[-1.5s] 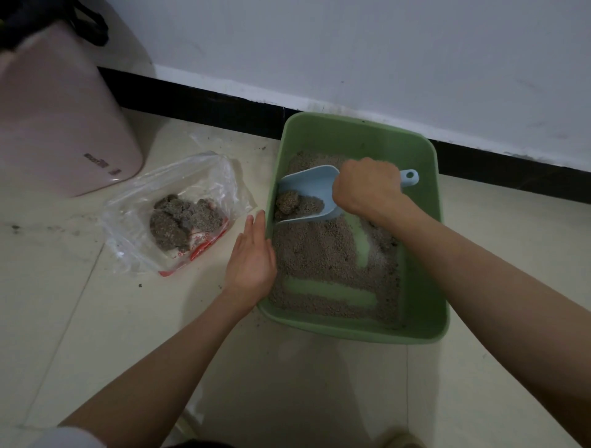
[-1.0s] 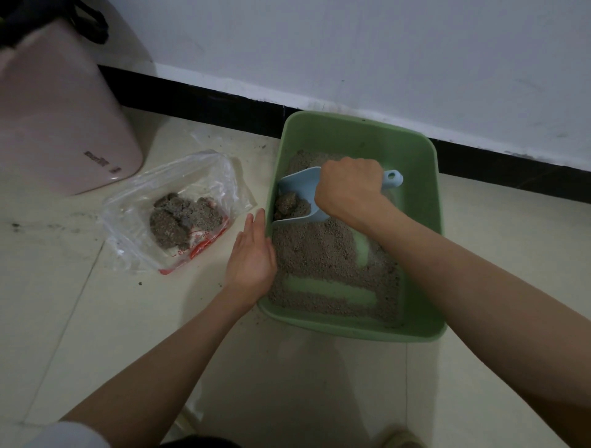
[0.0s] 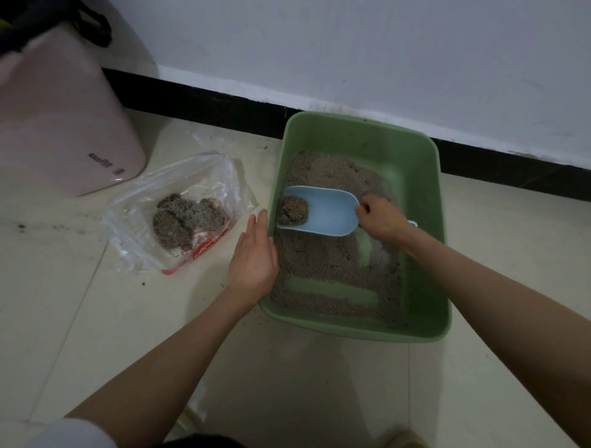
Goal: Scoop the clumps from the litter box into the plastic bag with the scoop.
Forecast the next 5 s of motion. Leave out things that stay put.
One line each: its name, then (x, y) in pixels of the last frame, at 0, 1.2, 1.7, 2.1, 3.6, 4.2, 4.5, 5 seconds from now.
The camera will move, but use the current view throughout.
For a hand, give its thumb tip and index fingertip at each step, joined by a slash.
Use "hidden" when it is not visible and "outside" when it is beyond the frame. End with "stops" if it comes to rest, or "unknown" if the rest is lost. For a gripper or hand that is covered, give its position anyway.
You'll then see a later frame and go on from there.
light blue plastic litter scoop: (330, 212) (208, 177) (331, 163) (386, 270) (376, 186) (367, 185) (328, 204) (323, 194)
left hand: (268, 236)/(260, 206) (269, 244)/(263, 204) stops
right hand: (359, 206)/(361, 218) (227, 157)/(234, 162) (360, 166)/(365, 194) (392, 283)/(384, 289) (383, 207)/(375, 212) (395, 187)/(403, 199) (350, 195)/(362, 211) (350, 182)/(361, 198)

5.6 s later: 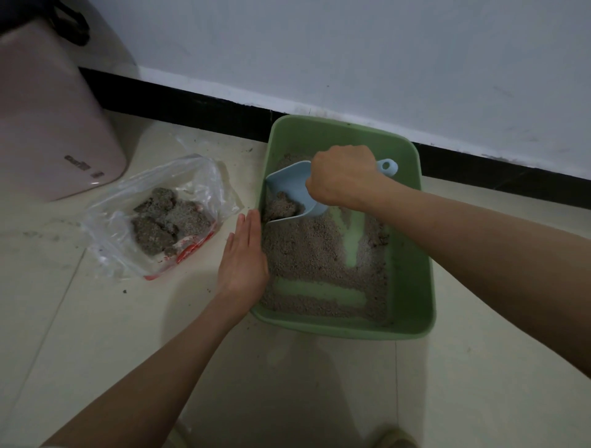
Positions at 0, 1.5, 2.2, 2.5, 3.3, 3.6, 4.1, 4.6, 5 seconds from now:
light blue plastic litter scoop: (298, 188) (331, 178) (199, 178) (304, 150) (389, 274) (386, 241) (380, 192) (381, 186) (365, 198)
left hand: (254, 246)/(248, 206) (256, 248)/(253, 205) (257, 249)/(249, 206) (255, 247)/(249, 204) (254, 249)/(253, 208) (255, 249)/(256, 208) stops
right hand: (323, 169)/(330, 182) (356, 175)/(358, 196) (212, 160)/(230, 171) (326, 148)/(330, 175) (389, 291)/(380, 287) (390, 258)/(377, 260) (384, 204)/(370, 207) (381, 206)/(370, 208) (379, 215)/(370, 223)

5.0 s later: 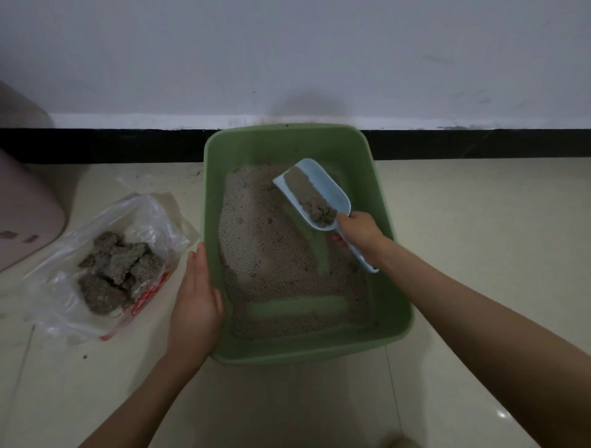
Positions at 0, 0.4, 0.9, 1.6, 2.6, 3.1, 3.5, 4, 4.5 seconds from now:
light blue plastic litter scoop: (320, 201) (291, 207) (255, 222) (248, 220) (229, 223) (242, 219) (269, 227) (276, 206) (162, 214)
right hand: (338, 217)/(332, 227) (316, 202)/(323, 216) (281, 208)/(292, 225) (268, 199)/(284, 211) (249, 192)/(251, 202) (257, 193)/(275, 201) (296, 221)/(302, 233) (307, 209)/(305, 221) (191, 198)/(207, 219)

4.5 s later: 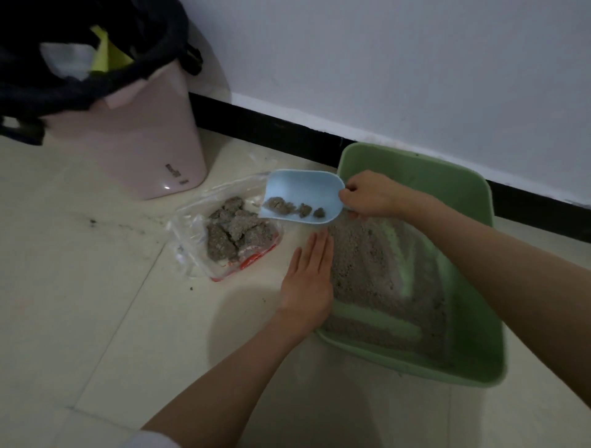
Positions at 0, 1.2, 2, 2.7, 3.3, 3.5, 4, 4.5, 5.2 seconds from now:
light blue plastic litter scoop: (311, 196) (461, 252) (469, 303) (444, 309) (412, 306) (395, 301) (450, 305) (415, 311) (395, 293)
right hand: (340, 191)/(345, 212) (495, 257)/(487, 251) (479, 291)/(491, 293) (484, 300)/(488, 312) (427, 278)/(443, 281) (411, 271)/(430, 279) (461, 278)/(484, 280) (430, 288)/(457, 308) (411, 282)/(436, 305)

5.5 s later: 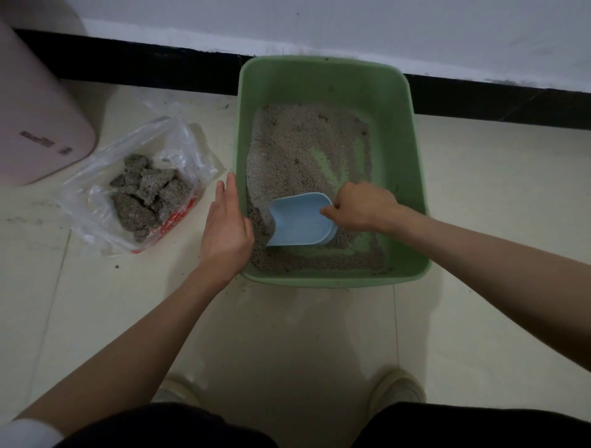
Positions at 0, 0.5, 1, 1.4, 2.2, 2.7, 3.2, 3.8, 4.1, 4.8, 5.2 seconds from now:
light blue plastic litter scoop: (307, 219) (303, 236) (305, 227) (316, 223) (314, 203) (341, 178) (326, 185) (318, 228) (306, 228) (327, 186) (276, 117)
right hand: (321, 205)/(348, 214) (324, 227)/(338, 248) (328, 217)/(340, 237) (337, 211)/(356, 226) (339, 207)/(339, 220) (364, 188)/(365, 199) (347, 197)/(348, 208) (341, 214)/(356, 227) (328, 214)/(342, 224) (352, 188)/(354, 208) (304, 116)/(313, 146)

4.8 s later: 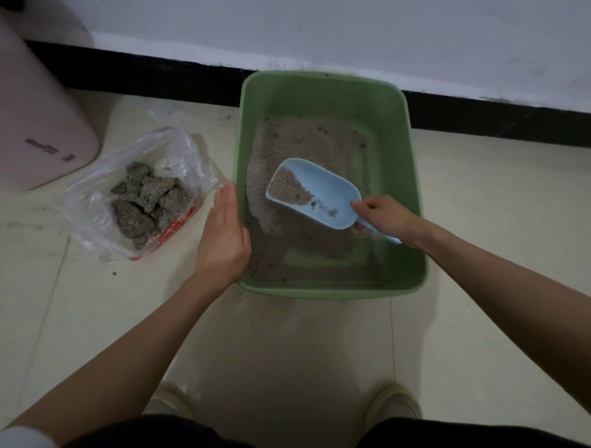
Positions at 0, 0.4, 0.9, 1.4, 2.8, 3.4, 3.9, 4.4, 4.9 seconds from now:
light blue plastic litter scoop: (325, 197) (276, 130) (153, 170) (238, 119) (290, 128) (282, 134) (334, 117) (361, 141) (332, 146)
left hand: (238, 223)/(227, 180) (239, 226)/(225, 179) (241, 224)/(224, 179) (238, 224)/(225, 179) (240, 200)/(230, 162) (237, 202)/(230, 161) (239, 198)/(227, 157) (238, 201)/(227, 161) (238, 202)/(230, 162)
right hand: (350, 200)/(352, 219) (303, 130)/(311, 158) (159, 154)/(172, 143) (264, 129)/(276, 149) (310, 134)/(315, 145) (285, 145)/(291, 157) (359, 139)/(356, 127) (375, 155)/(372, 166) (336, 159)/(331, 171)

